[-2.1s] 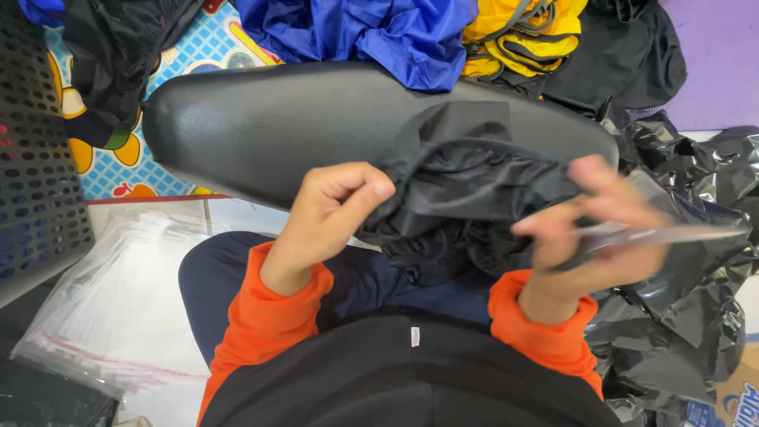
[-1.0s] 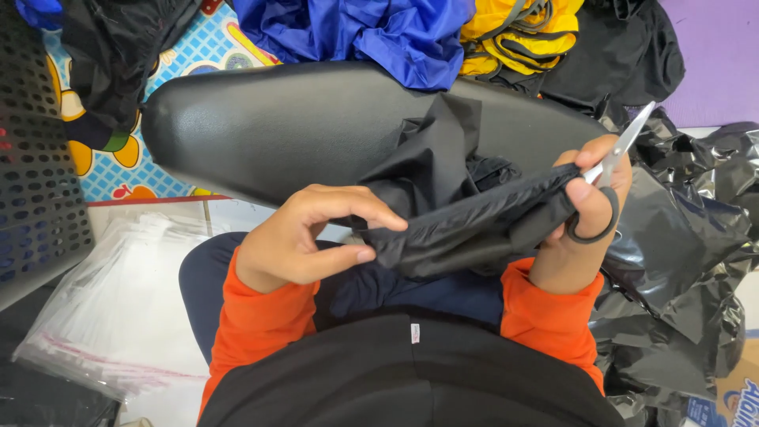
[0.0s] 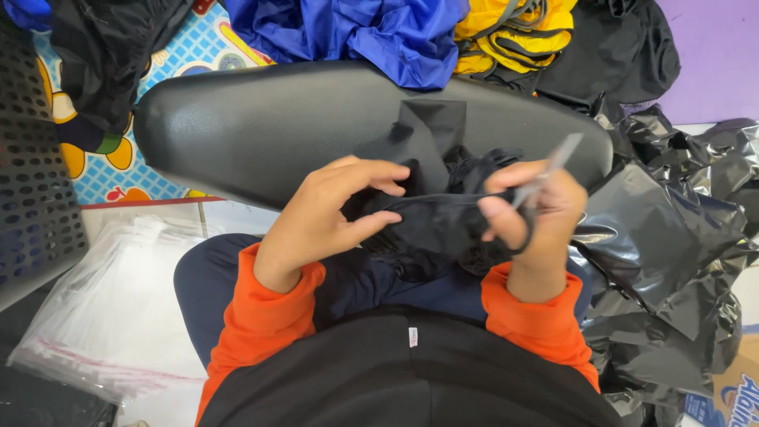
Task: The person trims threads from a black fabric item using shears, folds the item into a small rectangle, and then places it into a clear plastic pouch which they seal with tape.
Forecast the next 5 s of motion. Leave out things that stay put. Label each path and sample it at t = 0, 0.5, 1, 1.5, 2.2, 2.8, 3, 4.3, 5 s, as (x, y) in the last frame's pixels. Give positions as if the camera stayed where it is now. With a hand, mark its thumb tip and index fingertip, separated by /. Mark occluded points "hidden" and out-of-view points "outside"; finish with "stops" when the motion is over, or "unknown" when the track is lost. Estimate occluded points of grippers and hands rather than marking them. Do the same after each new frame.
black fabric cover: (439, 202) (437, 214) (437, 209) (444, 197) (431, 202) (447, 188) (471, 184) (450, 160) (438, 189)
black-handled scissors: (530, 192) (580, 186) (576, 180) (604, 165) (611, 160) (619, 156) (630, 158) (456, 221) (499, 200)
left hand: (390, 224)/(403, 173) (379, 209)/(389, 200) (380, 199)/(382, 194) (357, 196)/(381, 179) (355, 219)/(389, 187) (398, 227)/(420, 173) (400, 201)/(427, 143) (416, 196)/(450, 165) (403, 201)/(410, 200)
right hand: (490, 204)/(506, 184) (538, 188)/(562, 174) (536, 178)/(560, 165) (567, 163)/(587, 155) (572, 158)/(594, 149) (584, 141)/(606, 141) (597, 141)/(619, 141) (424, 203)/(442, 196) (452, 202)/(477, 191)

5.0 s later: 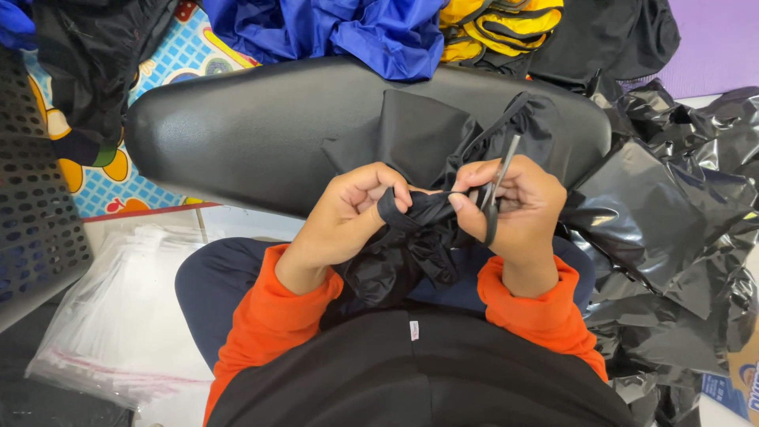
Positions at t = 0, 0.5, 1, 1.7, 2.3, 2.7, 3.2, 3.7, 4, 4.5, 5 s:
black fabric cover: (433, 184) (431, 186) (437, 225) (404, 409) outside outside outside outside outside outside (423, 416)
black-handled scissors: (496, 190) (496, 188) (536, 242) outside outside outside outside outside outside outside outside
left hand: (398, 199)/(405, 198) (414, 204)/(417, 192) (431, 264)/(434, 253) outside outside outside outside outside outside outside outside
right hand: (448, 196)/(472, 183) (452, 193)/(476, 181) (481, 256)/(512, 233) outside outside outside outside outside outside outside outside

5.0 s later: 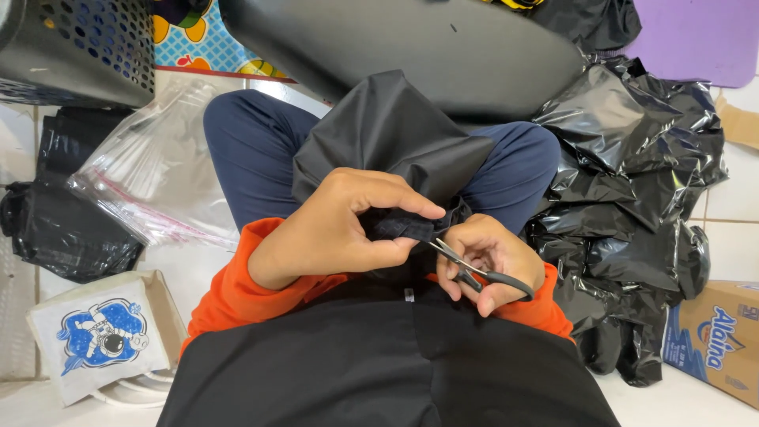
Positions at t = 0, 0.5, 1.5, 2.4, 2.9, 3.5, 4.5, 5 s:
black fabric cover: (397, 152) (398, 152) (392, 38) (370, 49) (371, 50) (371, 54) (373, 57) (376, 51)
black-handled scissors: (474, 269) (476, 272) (478, 148) (446, 146) stops
left hand: (405, 240)/(436, 215) (420, 239)/(446, 220) (403, 101)/(423, 79) (388, 106)/(413, 90) (381, 106)/(412, 88) (383, 106)/(411, 90) (388, 101)/(411, 95) (392, 93)/(417, 89)
right hand: (484, 310)/(454, 277) (485, 315)/(455, 278) (493, 179)/(459, 164) (466, 170)/(438, 165) (461, 169)/(440, 165) (454, 164)/(443, 163) (459, 157)/(442, 166) (463, 158)/(439, 162)

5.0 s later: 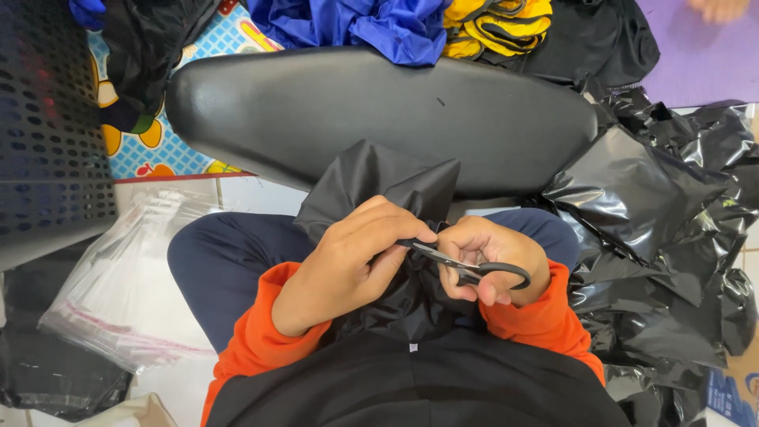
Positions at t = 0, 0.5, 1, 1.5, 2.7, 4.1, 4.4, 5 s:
black fabric cover: (385, 196) (381, 195) (386, 195) (386, 196) (390, 197) (378, 165) (382, 150) (338, 137)
black-handled scissors: (463, 268) (464, 264) (466, 267) (465, 267) (466, 271) (556, 175) (559, 163) (442, 186)
left hand: (407, 233)/(433, 236) (415, 231)/(443, 234) (415, 234)/(440, 243) (421, 239)/(438, 244) (416, 240)/(442, 243) (370, 205)/(380, 226) (306, 135)/(318, 156) (260, 109)/(230, 73)
right hand: (488, 295)/(461, 279) (500, 293)/(452, 276) (501, 299)/(454, 279) (504, 303)/(455, 279) (485, 312)/(457, 282) (527, 137)/(542, 152) (535, 132)/(551, 144) (421, 218)/(453, 169)

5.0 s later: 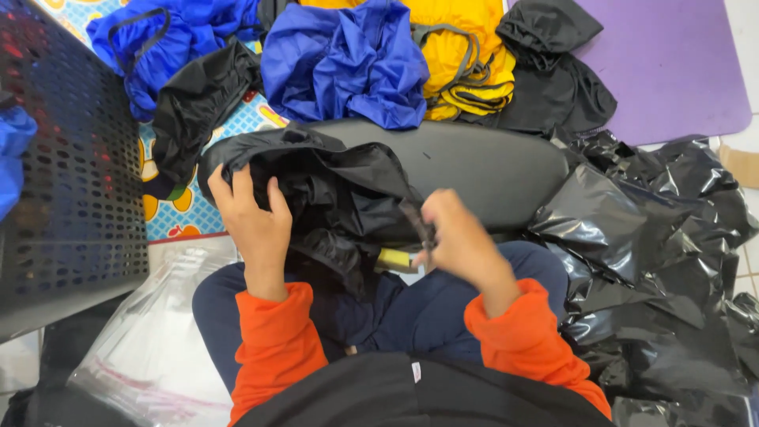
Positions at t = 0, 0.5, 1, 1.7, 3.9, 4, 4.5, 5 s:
black fabric cover: (332, 196) (326, 193) (300, 184) (394, 205) (399, 234) (390, 226) (397, 175) (395, 182)
black-handled scissors: (423, 231) (359, 289) (359, 301) (364, 291) stops
left hand: (271, 177)/(249, 153) (272, 174)/(255, 166) (257, 187)/(251, 179) (299, 177)/(294, 195) (114, 236)/(156, 222) (99, 175)/(116, 172) (200, 227)/(194, 218) (383, 220)/(380, 183)
right hand: (411, 263)/(434, 218) (380, 302)/(377, 300) (377, 333)/(372, 326) (513, 191)/(536, 154) (711, 209)/(698, 196) (711, 182)/(704, 167) (589, 232)/(593, 216) (453, 216)/(453, 173)

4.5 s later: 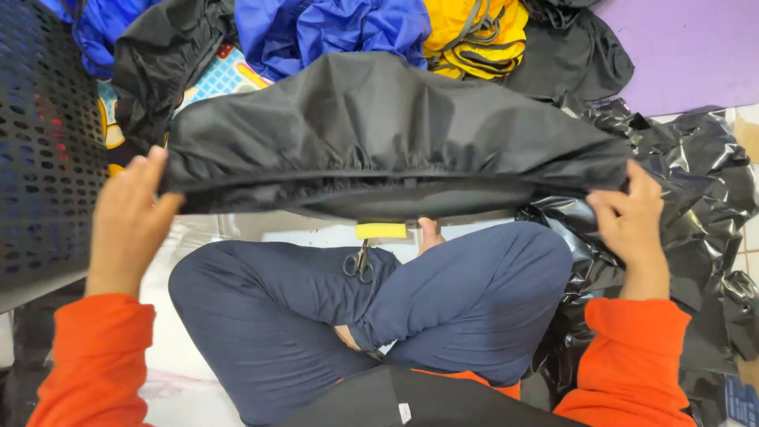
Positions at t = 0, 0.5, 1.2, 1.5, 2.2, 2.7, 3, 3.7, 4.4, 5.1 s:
black fabric cover: (391, 136) (389, 144) (377, 149) (387, 150) (387, 150) (386, 150) (382, 148) (362, 149) (353, 159) (372, 159)
left hand: (171, 195)/(163, 186) (376, 187)/(372, 146) (385, 204)/(404, 175) (398, 209)/(412, 186) (400, 210)/(414, 189) (488, 183)/(488, 134) (496, 179)/(506, 129) (386, 224)/(374, 161) (489, 74)/(508, 19) (431, 206)/(432, 164)
right hand: (600, 200)/(606, 182) (453, 182)/(456, 133) (552, 157)/(597, 142) (617, 153)/(648, 141) (564, 156)/(588, 155) (573, 157)/(582, 153) (527, 155)/(554, 136) (424, 200)/(417, 165) (423, 230)/(417, 177) (472, 163)/(510, 128)

